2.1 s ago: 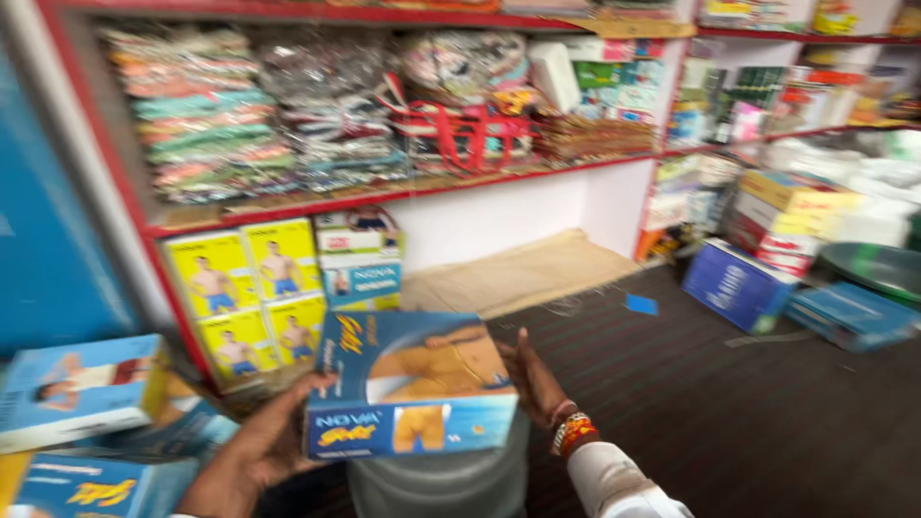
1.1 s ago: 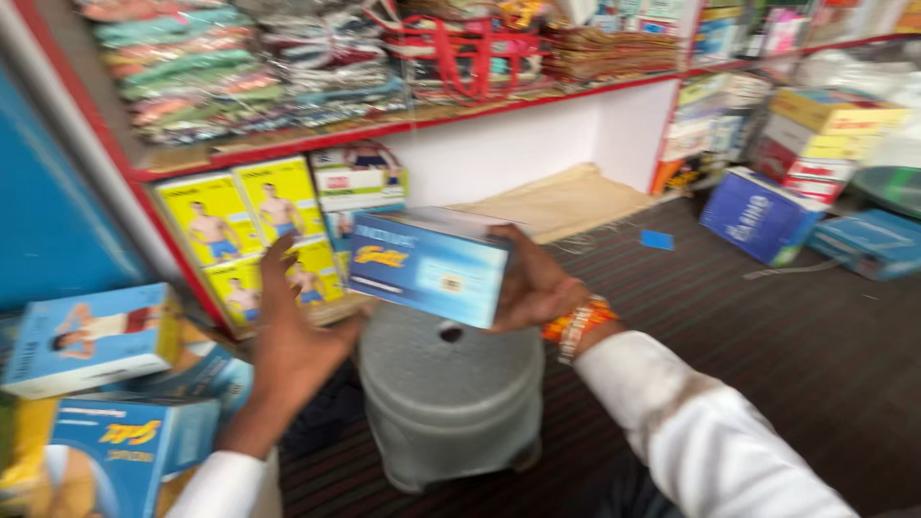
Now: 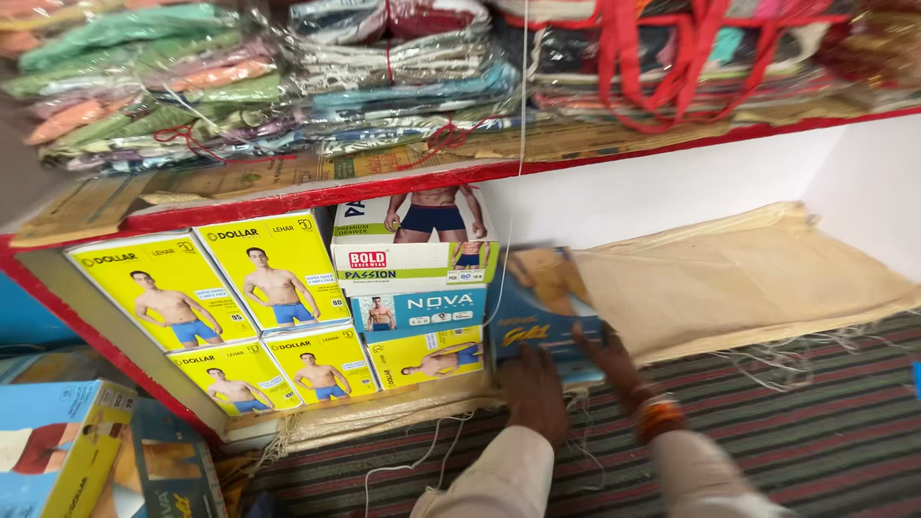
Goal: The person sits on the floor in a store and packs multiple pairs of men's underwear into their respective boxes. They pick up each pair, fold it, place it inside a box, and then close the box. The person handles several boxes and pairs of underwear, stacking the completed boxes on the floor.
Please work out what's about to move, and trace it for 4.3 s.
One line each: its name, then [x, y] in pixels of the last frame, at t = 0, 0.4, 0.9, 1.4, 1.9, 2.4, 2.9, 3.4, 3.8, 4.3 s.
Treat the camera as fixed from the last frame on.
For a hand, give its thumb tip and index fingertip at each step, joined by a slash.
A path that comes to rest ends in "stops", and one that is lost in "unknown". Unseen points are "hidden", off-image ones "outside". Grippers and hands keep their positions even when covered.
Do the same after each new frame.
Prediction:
blue Nova Gold underwear box: [544, 317] [524, 312] [524, 299] [529, 283] stops
left hand: [558, 401]/[540, 346] [586, 398]/[561, 349] [572, 319]/[575, 298] outside unknown
right hand: [597, 321]/[606, 309] [558, 331]/[562, 308] [561, 378]/[560, 337] outside/[826, 398] unknown

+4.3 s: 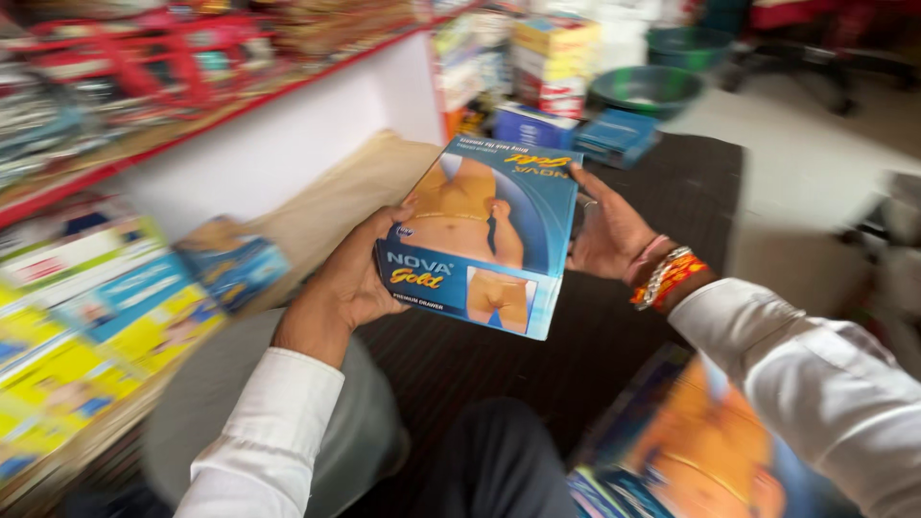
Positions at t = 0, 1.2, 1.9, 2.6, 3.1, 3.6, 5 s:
blue Nova Gold underwear box: [482, 233] [594, 310] [620, 298] [620, 298] [620, 298] [620, 298] hidden
worn blue Nova Gold underwear box: [712, 446] [712, 446] outside [794, 463] [792, 504] [768, 440] hidden
left hand: [402, 209]/[420, 212] [535, 290]/[509, 282] [683, 511]/[645, 367] [704, 436]/[646, 384] [643, 383]/[637, 380] [296, 268]/[298, 249] outside
right hand: [578, 168]/[545, 187] [610, 266]/[630, 248] [671, 385]/[654, 365] [723, 319]/[713, 320] [691, 396]/[684, 395] [310, 292]/[305, 260] outside

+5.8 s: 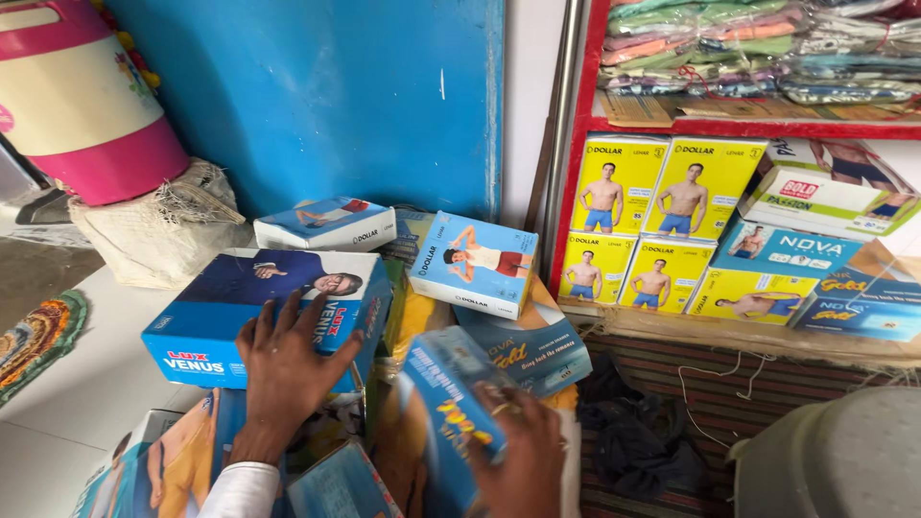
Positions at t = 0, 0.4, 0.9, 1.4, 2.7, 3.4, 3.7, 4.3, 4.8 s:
blue Lux Venus box: [271, 317] [279, 337] [272, 349] [278, 358] stops
blue Nova Gold underwear box: [449, 414] [427, 412] [442, 402] [458, 404] [458, 404] [458, 404] [458, 404] [463, 406] [449, 413]
blue Nova Gold underwear box: [194, 460] [194, 460] [194, 460] outside [218, 516] outside outside stops
left hand: [356, 337]/[319, 295] [326, 390]/[294, 330] [314, 422]/[292, 367] [271, 509]/[227, 475] outside [85, 488]/[36, 498] [359, 424]/[357, 402] [429, 469]/[398, 430] [418, 476]/[389, 419]
right hand: [469, 441]/[483, 381] [449, 468]/[442, 401] [480, 461]/[509, 381] outside outside outside outside/[427, 478] [476, 433]/[507, 405] [448, 479]/[515, 424]

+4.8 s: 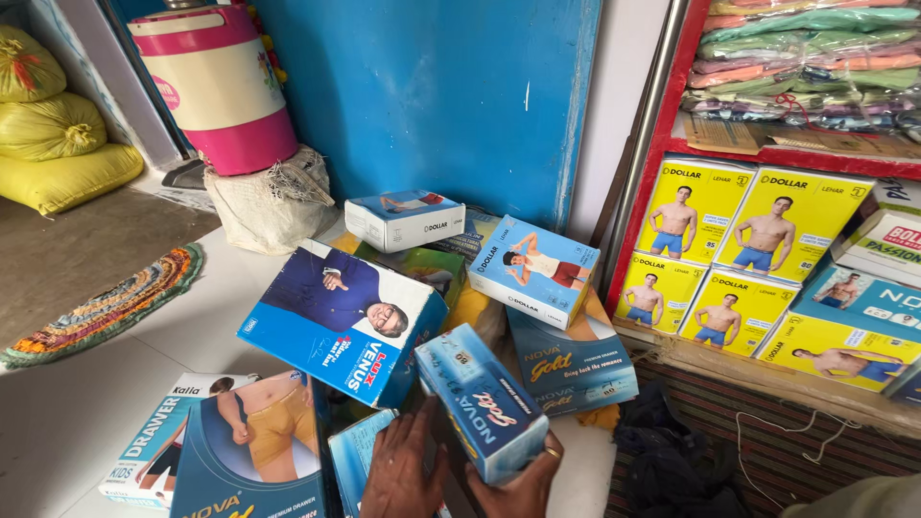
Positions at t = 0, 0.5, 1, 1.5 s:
left hand: [442, 450]/[426, 393] [443, 451]/[434, 394] [440, 451]/[432, 408] [440, 443]/[448, 418]
right hand: [470, 462]/[543, 426] [475, 446]/[553, 414] [492, 447]/[548, 430] [500, 462]/[554, 433]

